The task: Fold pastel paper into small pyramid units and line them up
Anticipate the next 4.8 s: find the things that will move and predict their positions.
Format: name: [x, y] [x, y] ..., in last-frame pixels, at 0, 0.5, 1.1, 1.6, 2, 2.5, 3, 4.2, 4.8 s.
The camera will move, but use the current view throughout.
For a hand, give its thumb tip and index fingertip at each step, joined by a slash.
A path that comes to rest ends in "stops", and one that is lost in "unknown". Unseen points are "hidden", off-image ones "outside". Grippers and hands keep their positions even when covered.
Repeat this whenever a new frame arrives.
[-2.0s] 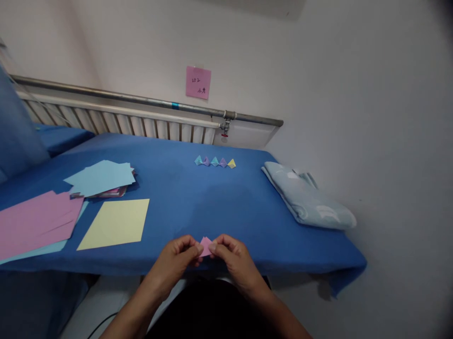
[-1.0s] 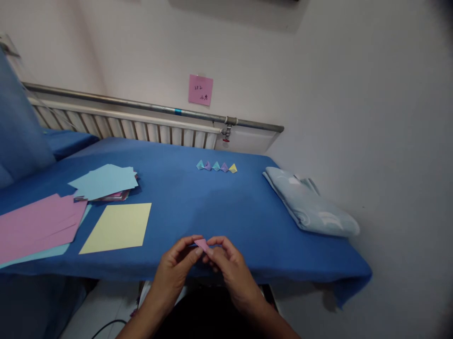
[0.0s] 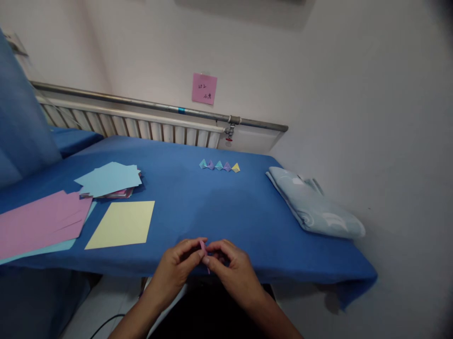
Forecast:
small folded pink paper: [204, 250] [205, 255] [201, 244] [197, 233] [198, 231] [198, 231] [202, 229] [200, 236] [201, 240]
left hand: [204, 250]/[210, 244] [203, 250]/[209, 242] [203, 244]/[210, 239] [198, 235]/[204, 235] [199, 230]/[197, 239] [198, 231]/[196, 237] [201, 231]/[200, 233] [196, 232]/[196, 232] [205, 241]/[196, 234]
right hand: [205, 257]/[202, 254] [207, 256]/[203, 254] [206, 247]/[199, 249] [204, 242]/[194, 240] [203, 236]/[198, 239] [205, 234]/[198, 237] [208, 229]/[200, 231] [206, 235]/[201, 236] [209, 235]/[204, 234]

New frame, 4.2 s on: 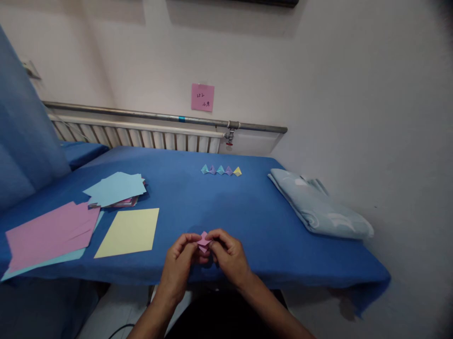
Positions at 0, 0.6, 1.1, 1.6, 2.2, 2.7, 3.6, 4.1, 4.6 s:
small folded pink paper: [204, 242] [205, 245] [212, 256] [212, 250] [212, 252] [205, 248] [213, 257] stops
left hand: [200, 238]/[200, 238] [209, 247]/[200, 240] [214, 255]/[206, 250] [214, 255]/[211, 266] [218, 257]/[216, 269] [216, 256]/[210, 267] [214, 261]/[208, 275] [209, 252]/[204, 268] [210, 249]/[206, 265]
right hand: [210, 241]/[205, 242] [213, 241]/[208, 240] [211, 242]/[210, 252] [214, 237]/[214, 249] [214, 241]/[217, 255] [211, 241]/[214, 254] [215, 243]/[220, 258] [220, 240]/[217, 258] [216, 246]/[216, 262]

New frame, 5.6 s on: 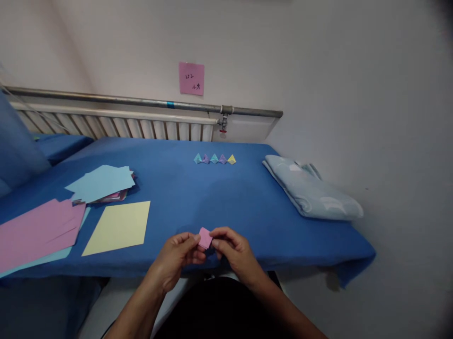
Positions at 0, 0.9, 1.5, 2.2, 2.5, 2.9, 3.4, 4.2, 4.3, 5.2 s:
small folded pink paper: [205, 238] [208, 228] stops
left hand: [205, 234]/[203, 243] [200, 233]/[209, 229] [204, 231]/[207, 230] [206, 226]/[204, 231] [205, 225]/[201, 233] [205, 225]/[201, 233] [204, 224]/[202, 233] [203, 224]/[198, 232] [202, 224]/[198, 231] [199, 225]/[194, 228]
right hand: [214, 240]/[210, 236] [216, 233]/[206, 228] [213, 233]/[209, 234] [213, 223]/[212, 233] [212, 222]/[215, 233] [213, 225]/[215, 232] [215, 226]/[215, 232] [209, 224]/[215, 227] stops

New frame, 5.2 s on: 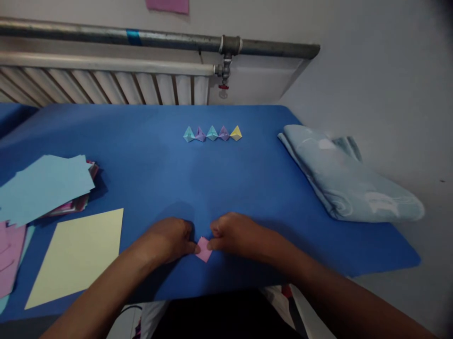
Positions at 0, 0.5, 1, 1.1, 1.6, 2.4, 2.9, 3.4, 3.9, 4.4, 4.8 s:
small folded pink paper: [204, 250] [207, 251] [211, 236] [208, 236] [209, 239] [204, 251] [204, 251] [204, 246] stops
left hand: [193, 241]/[185, 246] [201, 242]/[210, 245] [214, 241]/[201, 238] [211, 242]/[197, 237] [208, 239]/[207, 241] [194, 264]/[206, 254] [192, 263]/[205, 254] [198, 252]/[202, 249] [197, 246]/[201, 249] stops
right hand: [210, 241]/[219, 242] [224, 242]/[230, 248] [210, 243]/[211, 244] [211, 240]/[212, 245] [212, 240]/[210, 246] [214, 258]/[204, 253] [213, 257]/[207, 254] [213, 250]/[210, 252] [213, 247]/[210, 250] [212, 242]/[212, 251] [211, 241]/[213, 250]

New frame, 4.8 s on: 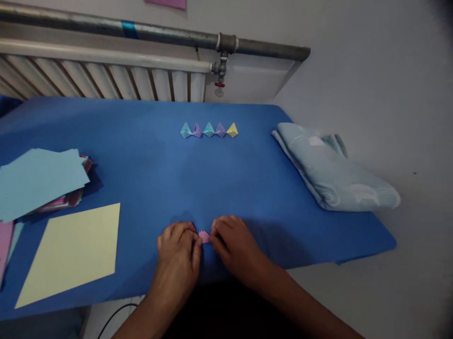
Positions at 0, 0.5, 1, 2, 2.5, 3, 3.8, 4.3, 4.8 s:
left hand: [197, 236]/[201, 241] [198, 236]/[199, 240] [197, 236]/[199, 241] [198, 235]/[198, 242] [196, 236]/[196, 243] [193, 237]/[192, 246] [199, 238]/[186, 239] [199, 237]/[183, 236] [198, 235]/[185, 232]

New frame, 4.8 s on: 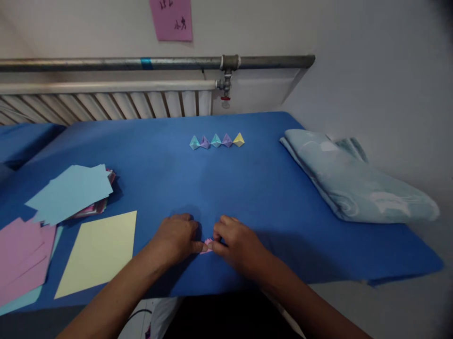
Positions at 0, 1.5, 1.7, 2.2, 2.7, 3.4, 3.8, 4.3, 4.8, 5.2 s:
small folded pink paper: [207, 246] [211, 244] [210, 248] [210, 246] [212, 261] outside outside outside outside outside
left hand: [206, 243]/[193, 240] [213, 244]/[194, 240] [210, 246]/[193, 242] [206, 247]/[192, 243] [209, 263]/[207, 262] outside outside outside/[208, 338] outside outside/[209, 337]
right hand: [212, 240]/[217, 244] [215, 242]/[220, 243] [214, 243]/[220, 243] [213, 243]/[219, 241] [218, 262]/[218, 268] outside outside outside outside [221, 336]/outside

